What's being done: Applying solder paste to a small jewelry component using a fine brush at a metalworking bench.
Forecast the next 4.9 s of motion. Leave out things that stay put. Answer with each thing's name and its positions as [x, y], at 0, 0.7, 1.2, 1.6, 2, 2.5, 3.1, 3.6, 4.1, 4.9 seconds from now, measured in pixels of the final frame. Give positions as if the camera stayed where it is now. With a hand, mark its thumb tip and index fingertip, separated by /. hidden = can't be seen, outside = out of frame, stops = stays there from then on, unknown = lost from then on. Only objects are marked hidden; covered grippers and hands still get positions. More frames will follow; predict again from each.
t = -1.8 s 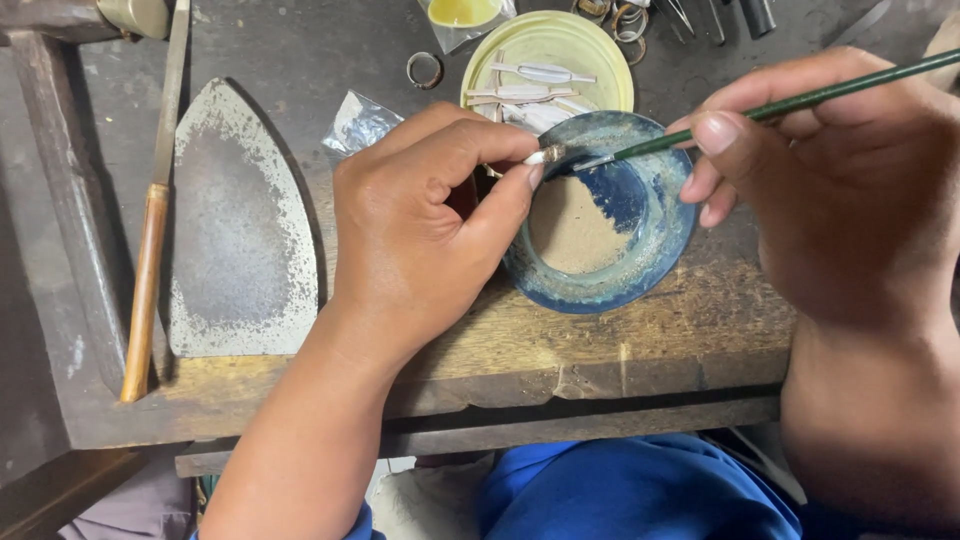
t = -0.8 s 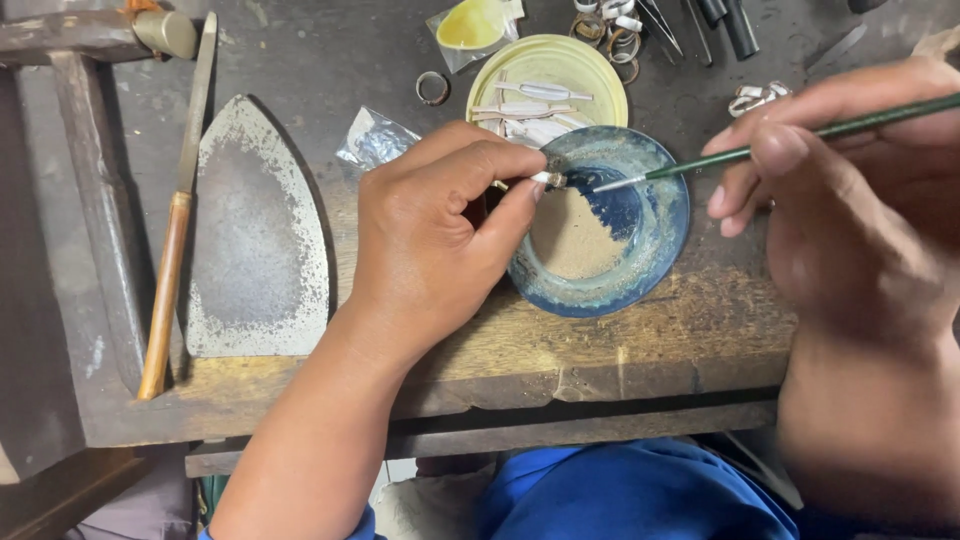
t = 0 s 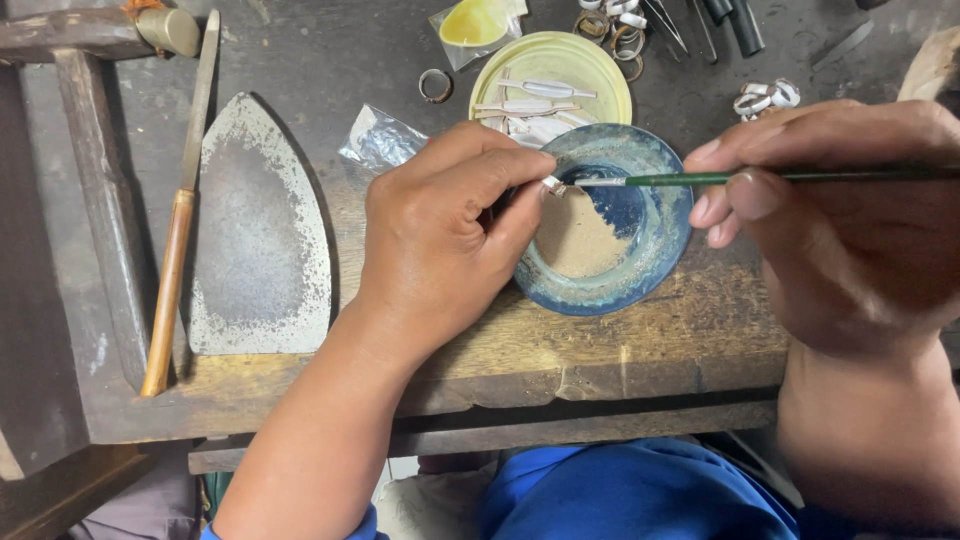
thin green paintbrush: [768, 177] [765, 189] [757, 205] [753, 212] [755, 222] [767, 128] [797, 129] [785, 203] [782, 210] [773, 221]
silver ring with white wrap: [555, 185] [559, 186] [567, 176] [565, 170] [569, 176] [536, 144] [552, 162] [562, 169] [567, 172] [570, 172]
left hand: [530, 178]/[552, 167] [536, 178]/[555, 168] [544, 180]/[556, 174] [545, 181]/[554, 184] [549, 182]/[555, 183] [515, 150]/[523, 154] [536, 170]/[539, 177] [566, 185]/[555, 194] [568, 186]/[560, 199] [571, 185]/[564, 191]
right hand: [745, 179]/[760, 158] [735, 183]/[728, 171] [740, 196]/[757, 178] [726, 207]/[745, 191] [738, 208]/[748, 199] [716, 122]/[708, 137] [741, 113]/[729, 135] [784, 201]/[788, 182] [736, 199]/[741, 193] [735, 207]/[740, 198]

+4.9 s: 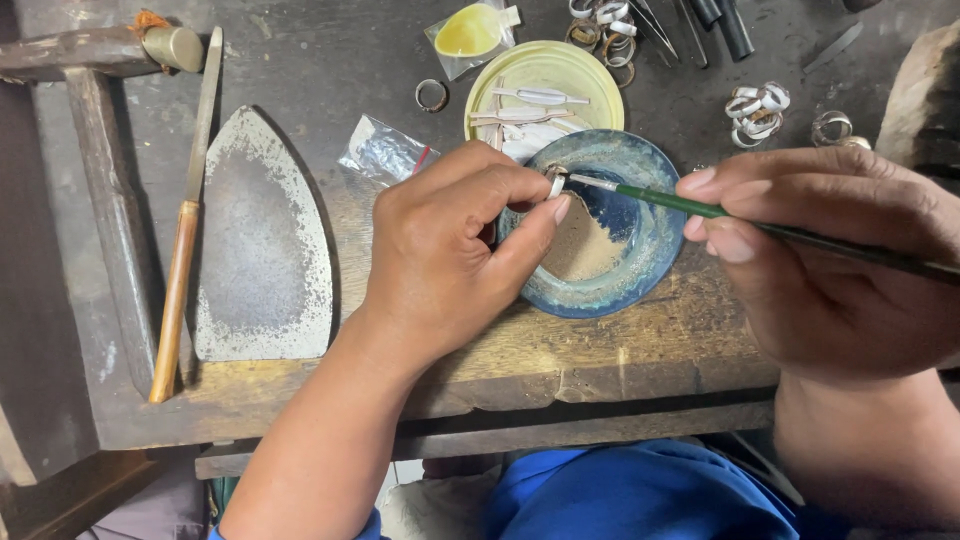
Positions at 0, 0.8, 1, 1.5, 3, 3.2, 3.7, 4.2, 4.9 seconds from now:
thin green paintbrush: [754, 225] [766, 221] [767, 221] [769, 226] [784, 178] [746, 182] outside [925, 366] [921, 376]
silver ring with white wrap: [557, 180] [560, 175] [560, 176] [556, 180] [562, 184] [561, 190] [558, 208] [555, 189] [703, 328]
left hand: [558, 193]/[552, 198] [554, 189]/[552, 185] [553, 190]/[550, 185] [544, 194]/[546, 187] [544, 191]/[552, 182] [542, 189]/[549, 185] [549, 215]/[547, 197] [555, 221]/[541, 203] [695, 345]/[687, 331]
right hand: [717, 211]/[722, 203] [729, 206]/[734, 201] [726, 204]/[735, 195] [740, 214]/[728, 212] [737, 174]/[756, 174] [687, 178]/[695, 194] [754, 223]/[736, 247] [889, 363]/[852, 337] [831, 335]/[816, 344]

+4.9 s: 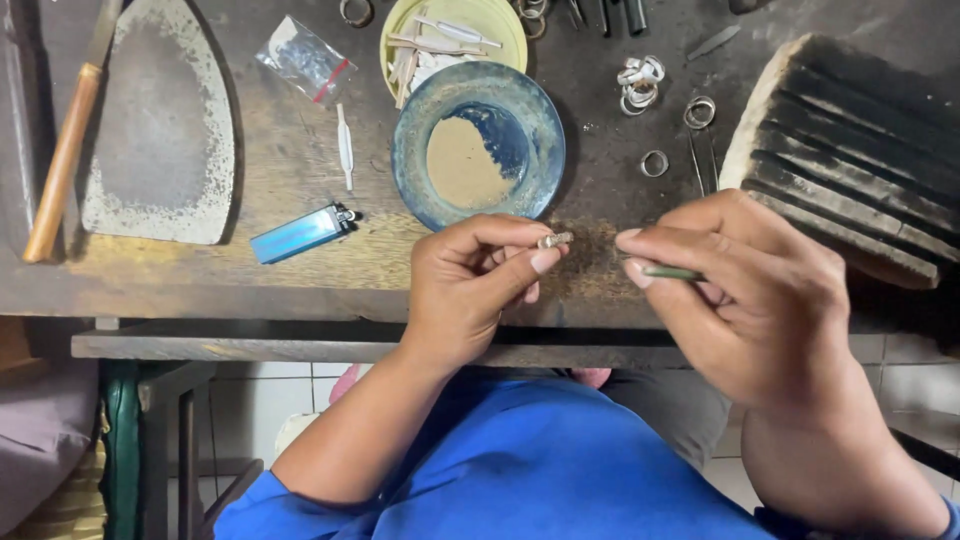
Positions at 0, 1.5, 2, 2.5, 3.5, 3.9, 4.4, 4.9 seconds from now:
thin green paintbrush: [693, 276] [899, 150] [878, 150] [858, 159] [735, 386] [741, 383] [725, 192] [634, 103]
silver ring with white wrap: [557, 240] [838, 132] [827, 134] [822, 137] [813, 140] stops
silver ring with white wrap: [654, 164] [654, 164] [654, 164] [654, 164] hidden hidden [465, 117] [435, 80]
left hand: [551, 256]/[544, 241] [580, 276]/[588, 242] [585, 273]/[597, 242] [588, 274]/[599, 245] [656, 182]/[672, 186] [650, 188]/[653, 198] [442, 108]/[472, 76] [424, 73]/[427, 41]
right hand: [643, 245]/[624, 243] [866, 141]/[870, 134] [871, 146]/[855, 134] [867, 157]/[843, 136] [686, 361]/[681, 329] [694, 349]/[690, 319] [678, 187]/[622, 131] [599, 77]/[594, 116]

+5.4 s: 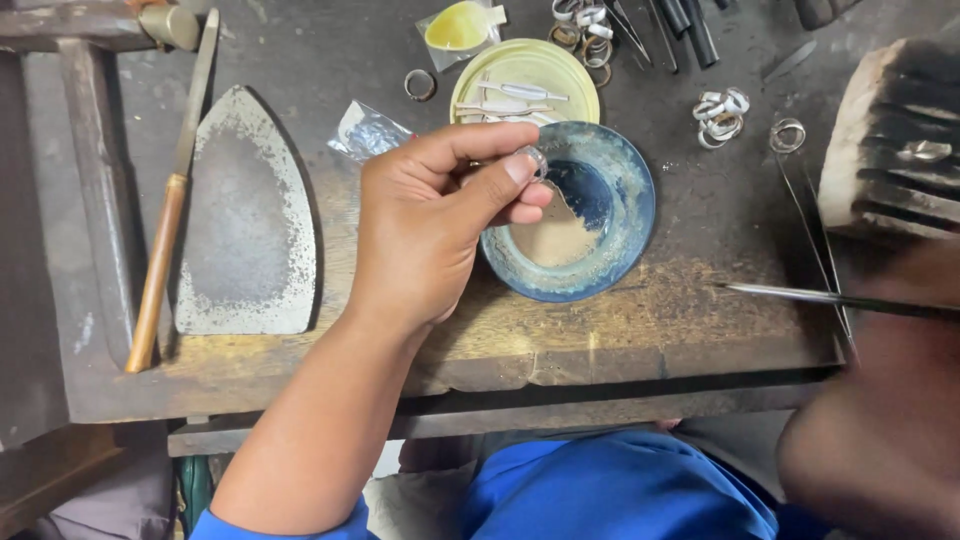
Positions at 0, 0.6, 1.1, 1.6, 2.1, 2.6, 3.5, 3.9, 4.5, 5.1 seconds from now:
thin green paintbrush: [900, 307] [831, 144] [638, 208] [644, 205] [658, 191] [660, 187] [667, 192] [668, 185] [663, 186] [675, 190]
silver ring with white wrap: [531, 164] [544, 179] [548, 191] [556, 193] [570, 180] [571, 178] [579, 182] stops
left hand: [528, 162]/[532, 133] [544, 175]/[554, 154] [548, 183]/[561, 168] [560, 192]/[574, 174] [565, 194]/[570, 171] [562, 193]/[562, 164] [568, 190]/[570, 168] [568, 191]/[574, 177] [579, 201]/[581, 194] [573, 192]/[574, 176]
right hand: [829, 269]/[792, 238] [758, 145]/[670, 152] [561, 211]/[574, 183] [570, 197]/[578, 184] [591, 178]/[595, 167] [589, 177]/[592, 161] [594, 176]/[592, 161] [602, 167]/[598, 154] [605, 168]/[595, 152] [601, 173]/[602, 160]

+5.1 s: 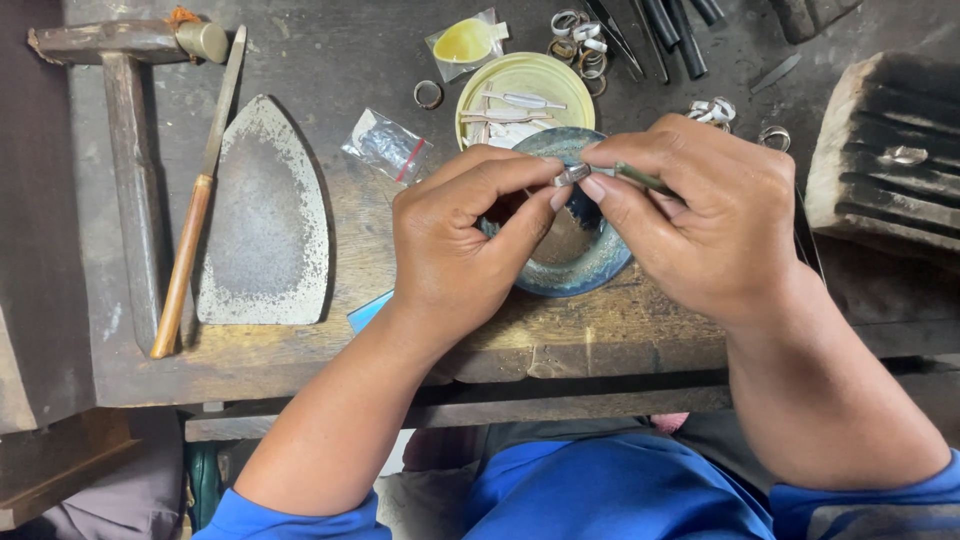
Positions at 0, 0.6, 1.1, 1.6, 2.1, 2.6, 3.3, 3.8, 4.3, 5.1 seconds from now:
thin green paintbrush: [654, 183] [647, 194] [648, 185] [655, 184] [656, 183] [799, 129] [686, 157] [844, 225] [779, 154] [674, 105]
silver ring with white wrap: [571, 175] [563, 175] [564, 171] [572, 169] [572, 169] [568, 156] [516, 127] [521, 134] [539, 163] [502, 151]
left hand: [561, 185]/[561, 170] [554, 175]/[557, 163] [554, 173]/[558, 154] [560, 174]/[565, 155] [561, 173]/[563, 153] [557, 167]/[559, 150] [504, 139]/[508, 130] [512, 146]/[516, 135] [520, 166]/[530, 155] [494, 159]/[493, 152]
right hand: [587, 168]/[587, 156] [570, 177]/[581, 166] [577, 173]/[581, 153] [588, 165]/[588, 150] [585, 164]/[589, 151] [794, 102]/[715, 70] [640, 162]/[657, 177] [775, 194]/[779, 226] [819, 119]/[781, 154] [652, 95]/[656, 106]

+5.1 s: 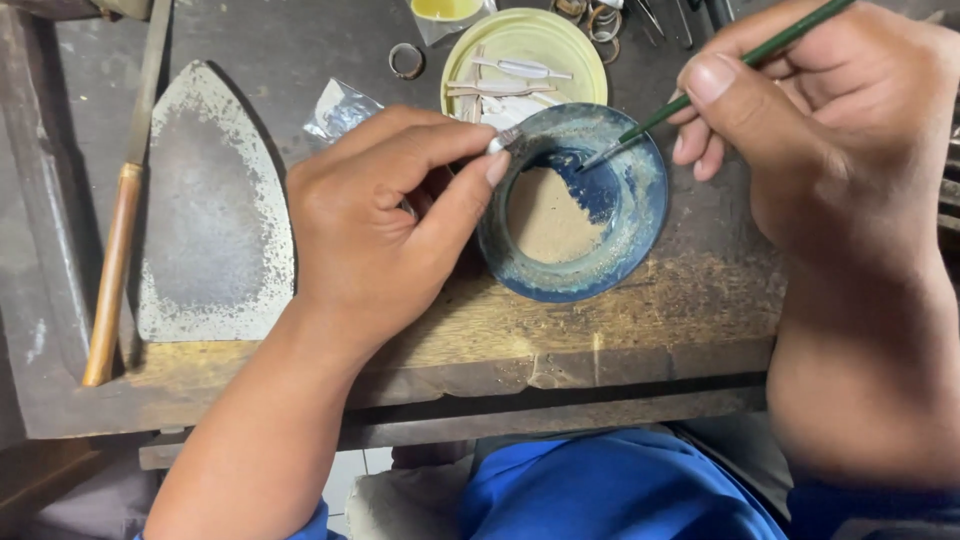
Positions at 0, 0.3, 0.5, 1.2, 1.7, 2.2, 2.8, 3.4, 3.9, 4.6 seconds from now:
thin green paintbrush: [717, 79] [695, 91] [688, 96] [685, 104] [693, 99] [716, 92] [793, 161] [794, 162] [783, 113] [866, 277]
silver ring with white wrap: [504, 139] [501, 139] [502, 141] [512, 152] [523, 161] [531, 172] [540, 160] [548, 160] [540, 160] [532, 158]
left hand: [494, 150]/[493, 141] [484, 145]/[489, 136] [485, 146]/[493, 138] [498, 155]/[501, 140] [509, 165]/[512, 154] [526, 174]/[521, 170] [528, 179]/[531, 165] [535, 179]/[536, 165] [531, 174]/[531, 158] [511, 164]/[519, 151]
right hand: [690, 66]/[693, 80] [680, 80]/[675, 91] [677, 89]/[668, 94] [676, 93]/[663, 104] [673, 89]/[670, 105] [703, 65]/[695, 86] [724, 147]/[745, 131] [724, 140]/[711, 141] [725, 107]/[713, 119] [749, 249]/[759, 260]

